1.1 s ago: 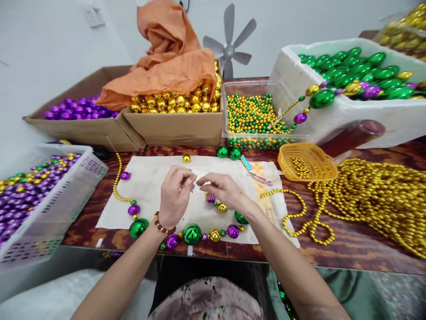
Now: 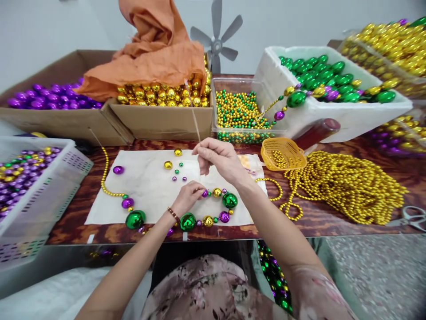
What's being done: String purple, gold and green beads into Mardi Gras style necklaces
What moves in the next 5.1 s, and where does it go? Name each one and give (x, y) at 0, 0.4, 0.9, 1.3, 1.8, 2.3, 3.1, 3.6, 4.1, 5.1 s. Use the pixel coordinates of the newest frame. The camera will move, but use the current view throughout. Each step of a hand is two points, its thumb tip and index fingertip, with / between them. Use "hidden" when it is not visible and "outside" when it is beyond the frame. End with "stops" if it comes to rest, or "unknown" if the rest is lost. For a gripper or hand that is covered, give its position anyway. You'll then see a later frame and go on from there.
long beading needle: (196, 126) (196, 100) (184, 48) (322, 51) (245, 151) (241, 155) (234, 158) (228, 154) (162, 131) (171, 191)
large-bead necklace: (188, 222) (188, 224) (188, 235) stops
large green bead: (212, 146) (212, 146) (212, 146) (212, 146) (212, 146) (212, 146) (212, 146) (213, 146) (165, 155) (146, 163)
left hand: (206, 190)/(207, 193) (205, 189)/(208, 189) (202, 191)/(207, 192) (198, 192)/(202, 194) (233, 120)/(234, 124) (238, 124)/(235, 123) (195, 166)/(193, 167) (218, 140)/(209, 144) (164, 153)/(165, 153) (136, 156)/(145, 155)
right hand: (198, 147)/(196, 155) (202, 126)/(202, 140) (187, 75)/(190, 102) (293, 88)/(282, 100) (239, 168)/(232, 166) (235, 170)/(229, 170) (230, 170)/(225, 169) (224, 170)/(220, 170) (184, 162)/(177, 160) (183, 206)/(179, 209)

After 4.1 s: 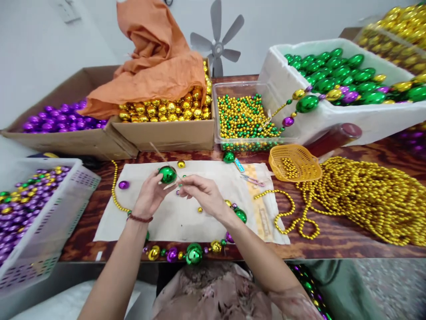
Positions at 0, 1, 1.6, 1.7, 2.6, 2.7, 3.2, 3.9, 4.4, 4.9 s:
long beading needle: (162, 156) (175, 211) (173, 213) (173, 213) (171, 208) (169, 210) (187, 207) (188, 189) (183, 190) (191, 184)
large green bead: (167, 175) (147, 187) (148, 187) (147, 186) (165, 202) (164, 202) (184, 202) (192, 198) (188, 202) (197, 202)
small green bead: (180, 187) (180, 187) (180, 187) (180, 187) (180, 187) (180, 187) (180, 187) (180, 184) (167, 186) hidden
left hand: (166, 174)/(167, 173) (138, 182)/(148, 177) (138, 182)/(147, 177) (137, 183)/(145, 178) (160, 200)/(160, 193) (159, 201)/(160, 193) (173, 203)/(177, 196) (180, 186)/(183, 186) (167, 186)/(171, 182) (176, 190)/(179, 189)
right hand: (185, 187)/(178, 185) (187, 229)/(183, 232) (185, 230)/(181, 232) (184, 230)/(181, 232) (176, 216)/(172, 219) (174, 218)/(169, 217) (187, 212)/(188, 217) (195, 209)/(197, 213) (192, 213)/(195, 215) (200, 212)/(202, 216)

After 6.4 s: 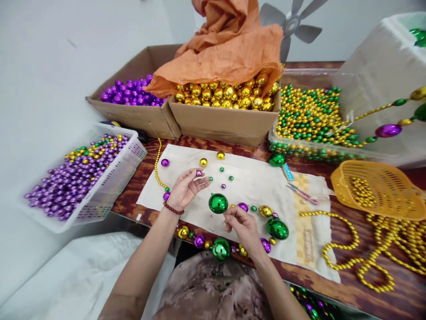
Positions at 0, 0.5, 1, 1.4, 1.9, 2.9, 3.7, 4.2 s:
long beading needle: (211, 192) (223, 179) (240, 162) (252, 147) (239, 139) (306, 22) (212, 155) (211, 197)
large green bead: (218, 204) (214, 197) (221, 197) (223, 199) (224, 201) (233, 208) stops
small purple bead: (198, 173) hidden hidden hidden hidden hidden hidden (220, 199)
left hand: (199, 171)/(201, 170) (212, 180)/(215, 181) (229, 185)/(231, 188) (231, 186)/(232, 189) (231, 186)/(232, 186) (228, 195)/(229, 194) (210, 193)/(210, 193) (197, 170)/(200, 161)
right hand: (225, 216)/(226, 218) (218, 208)/(224, 209) (234, 162)/(234, 170) (234, 166)/(233, 172) (231, 164)/(230, 166) (284, 63)/(258, 80) (217, 191)/(210, 188) (218, 215)/(213, 213)

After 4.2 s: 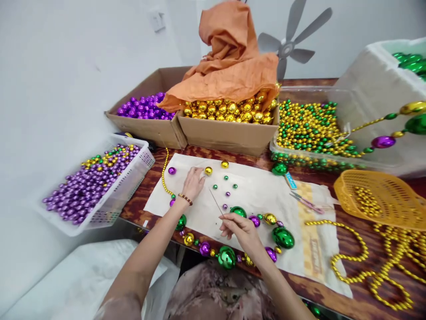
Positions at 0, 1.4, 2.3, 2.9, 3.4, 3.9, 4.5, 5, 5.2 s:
long beading needle: (217, 204) (216, 206) (216, 208) (215, 196) (217, 193) (216, 199) (219, 189) stops
medium gold bead: (208, 171) (204, 182) (205, 183) (220, 208) (223, 209) (221, 211) (224, 208) (222, 209) (222, 212)
medium purple bead: (172, 171) (172, 171) (172, 171) (172, 171) (172, 171) (172, 171) (175, 171) (178, 171) (191, 175)
small green bead: (215, 187) (215, 187) (215, 187) (215, 187) (213, 182) (210, 178) (221, 198) (221, 199) (221, 202)
left hand: (203, 178)/(206, 170) (201, 175)/(207, 175) (202, 176)/(207, 176) (213, 188)/(214, 186) (213, 184)/(216, 182) (211, 176)/(214, 176) (185, 171)/(185, 168) (182, 172)/(180, 167) (192, 176)/(192, 170)

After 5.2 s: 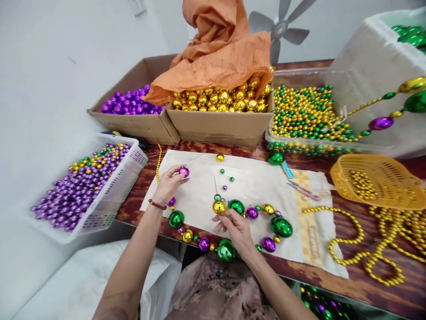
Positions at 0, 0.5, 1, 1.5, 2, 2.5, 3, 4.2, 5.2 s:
long beading needle: (216, 186) (207, 193) (208, 192) (209, 191) (209, 199) (199, 188) (203, 186) (187, 194) (226, 200)
medium gold bead: (219, 207) (217, 210) (217, 208) (215, 205) (218, 210) (219, 213) (222, 211) (214, 219) (248, 224)
medium purple bead: (184, 172) (195, 170) (197, 172) (208, 186) (209, 196) (210, 198) (215, 194) (202, 204) (244, 208)
small green bead: (217, 197) (211, 199) (210, 199) (211, 195) (214, 203) (214, 205) (218, 202) (207, 211) (247, 217)
small purple bead: (224, 188) (224, 188) (224, 188) (224, 188) (224, 188) (224, 184) (221, 175) (216, 180) (219, 182)
left hand: (186, 173)/(185, 167) (193, 170)/(195, 162) (197, 172)/(199, 164) (207, 187)/(208, 176) (207, 178)/(212, 175) (224, 187)/(227, 187) (222, 177)/(223, 175) (219, 182)/(219, 180) (290, 127)/(291, 130)
right hand: (221, 216)/(217, 220) (221, 219)/(218, 224) (222, 219)/(220, 223) (219, 216)/(215, 218) (223, 216)/(222, 220) (225, 218)/(223, 222) (227, 217)/(225, 221) (221, 224)/(219, 228) (255, 227)/(247, 233)

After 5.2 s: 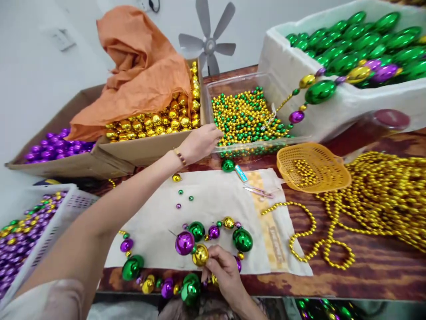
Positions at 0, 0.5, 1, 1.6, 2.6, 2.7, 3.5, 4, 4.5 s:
long beading needle: (173, 234) (162, 243) (155, 245) (157, 243) (81, 222) (106, 222) (129, 230) (128, 219) hidden
medium gold bead: (200, 255) (195, 257) (192, 258) (192, 255) (131, 242) (141, 243) (157, 251) (149, 240) (160, 237)
medium purple bead: (184, 243) (176, 249) (170, 251) (170, 248) (102, 229) (117, 226) (139, 237) (130, 227) (155, 217)
small green bead: (193, 250) (187, 253) (182, 253) (182, 252) (118, 236) (130, 233) (148, 243) (141, 231) (157, 228)
small gold bead: hidden hidden hidden hidden hidden hidden (117, 224) (118, 219) (153, 206)
left hand: (218, 141)/(222, 142) (224, 148)/(228, 149) (227, 144)/(229, 145) (228, 136)/(231, 137) (125, 226)/(122, 225) (121, 225)/(118, 224) (112, 220)/(117, 220) (117, 216)/(123, 215) (149, 203)/(154, 200)
right hand: (204, 258)/(201, 266) (202, 257)/(201, 267) (199, 260)/(198, 269) (199, 258)/(198, 268) (139, 250)/(143, 250) (145, 252)/(152, 252) (161, 260)/(166, 262) (151, 246)/(155, 249) (170, 231)/(167, 233)

